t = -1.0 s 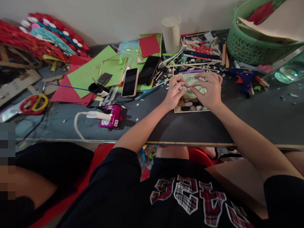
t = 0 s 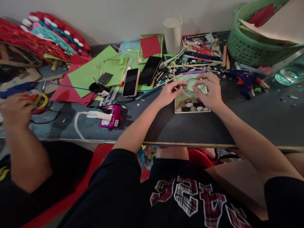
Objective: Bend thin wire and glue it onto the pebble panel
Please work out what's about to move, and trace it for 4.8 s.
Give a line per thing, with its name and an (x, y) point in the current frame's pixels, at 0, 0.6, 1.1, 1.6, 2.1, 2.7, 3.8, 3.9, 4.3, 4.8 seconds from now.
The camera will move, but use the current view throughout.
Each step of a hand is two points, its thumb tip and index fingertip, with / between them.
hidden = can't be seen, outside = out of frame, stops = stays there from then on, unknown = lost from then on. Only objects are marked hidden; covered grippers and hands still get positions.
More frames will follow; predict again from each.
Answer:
left hand: (185, 90)/(188, 86) (188, 90)/(190, 84) (187, 89)/(189, 83) (189, 90)/(190, 85) (189, 92)/(190, 87) (190, 94)/(192, 88) (189, 92)/(191, 87) stops
right hand: (191, 87)/(193, 87) (190, 89)/(189, 89) (190, 89)/(189, 89) (190, 88)/(190, 88) (189, 88)/(193, 87) (190, 90)/(192, 88) stops

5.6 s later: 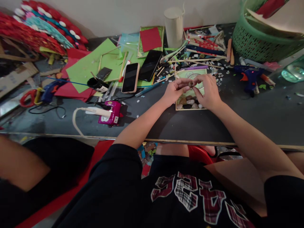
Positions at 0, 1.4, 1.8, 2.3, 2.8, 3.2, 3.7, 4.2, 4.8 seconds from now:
left hand: (191, 88)/(192, 82) (181, 95)/(187, 95) (182, 96)/(187, 96) (180, 87)/(187, 85) (180, 86)/(189, 87) (186, 90)/(191, 83) (186, 88)/(189, 89) (187, 84)/(192, 82) (187, 84)/(192, 78)
right hand: (190, 88)/(190, 84) (198, 81)/(200, 76) (212, 73)/(212, 70) (204, 84)/(202, 82) (196, 89)/(196, 91) (197, 86)/(197, 89) (196, 89)/(194, 90) (197, 88)/(195, 91) (194, 88)/(190, 88)

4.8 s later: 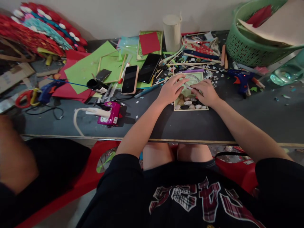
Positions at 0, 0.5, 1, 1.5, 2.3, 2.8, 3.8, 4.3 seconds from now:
left hand: (184, 86)/(189, 81) (187, 89)/(184, 84) (185, 86)/(183, 86) (185, 89)/(185, 85) (185, 90)/(184, 91) (176, 83)/(179, 83) (175, 88)/(177, 82) (174, 87)/(177, 85)
right hand: (191, 90)/(187, 90) (190, 88)/(185, 89) (191, 85)/(188, 89) (190, 88)/(186, 88) (187, 89)/(186, 92) (194, 86)/(191, 89) (194, 84)/(193, 88) (196, 83)/(193, 86)

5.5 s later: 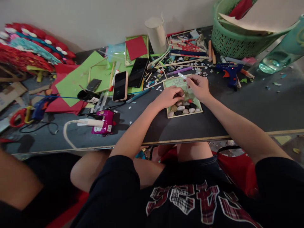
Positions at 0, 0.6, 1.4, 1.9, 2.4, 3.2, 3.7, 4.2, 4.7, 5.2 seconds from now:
thin wire coil with white tape: (180, 83) (185, 80) stops
left hand: (181, 99)/(181, 97) (176, 95)/(180, 93) (180, 89)/(181, 89) (183, 90)/(182, 90) (182, 89)/(182, 91) (181, 89)/(181, 88) (180, 89)/(182, 88) (180, 88)/(181, 88) (181, 89)/(181, 89) (183, 91)/(184, 92)
right hand: (186, 78)/(184, 84) (182, 86)/(180, 84) (182, 94)/(182, 93) (180, 89)/(182, 90) (181, 88)/(181, 89) (206, 69)/(204, 68) (179, 93)/(181, 92) (199, 73)/(196, 70) (179, 93)/(177, 74) (179, 95)/(177, 81)

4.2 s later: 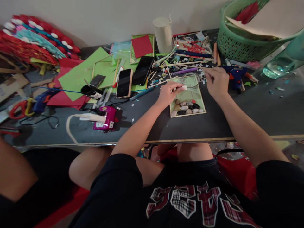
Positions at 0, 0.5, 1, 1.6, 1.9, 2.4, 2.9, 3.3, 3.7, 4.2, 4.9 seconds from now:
left hand: (185, 88)/(185, 88) (185, 89)/(185, 89) (187, 91)/(188, 93) (188, 90)/(188, 89) (187, 92)/(187, 94) (186, 90)/(188, 89) (187, 93)/(188, 95) stops
right hand: (204, 74)/(201, 72) (184, 93)/(182, 73) (184, 95)/(182, 81) (185, 92)/(185, 80) (185, 96)/(184, 83) (188, 91)/(187, 80) (190, 91)/(184, 83) (189, 92)/(185, 83) (189, 92)/(185, 83) (188, 91)/(187, 82) (188, 93)/(184, 87)

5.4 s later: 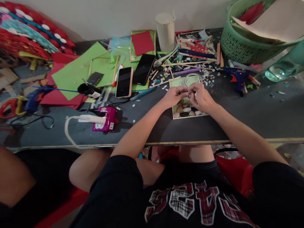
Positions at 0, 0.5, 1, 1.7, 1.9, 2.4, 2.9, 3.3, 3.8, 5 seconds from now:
left hand: (191, 94)/(191, 95) (189, 92)/(189, 93) (189, 94)/(190, 95) (193, 95)/(196, 98) (193, 95)/(196, 97) (188, 90)/(193, 90) (186, 83)/(187, 83) (185, 85)/(187, 84) (186, 84)/(187, 84) (186, 97)/(185, 93)
right hand: (191, 95)/(187, 89) (189, 93)/(188, 84) (190, 95)/(185, 88) (196, 96)/(196, 96) (196, 96)/(197, 92) (200, 83)/(201, 80) (216, 70)/(214, 72) (210, 72)/(211, 70) (205, 76)/(209, 67) (192, 89)/(193, 86)

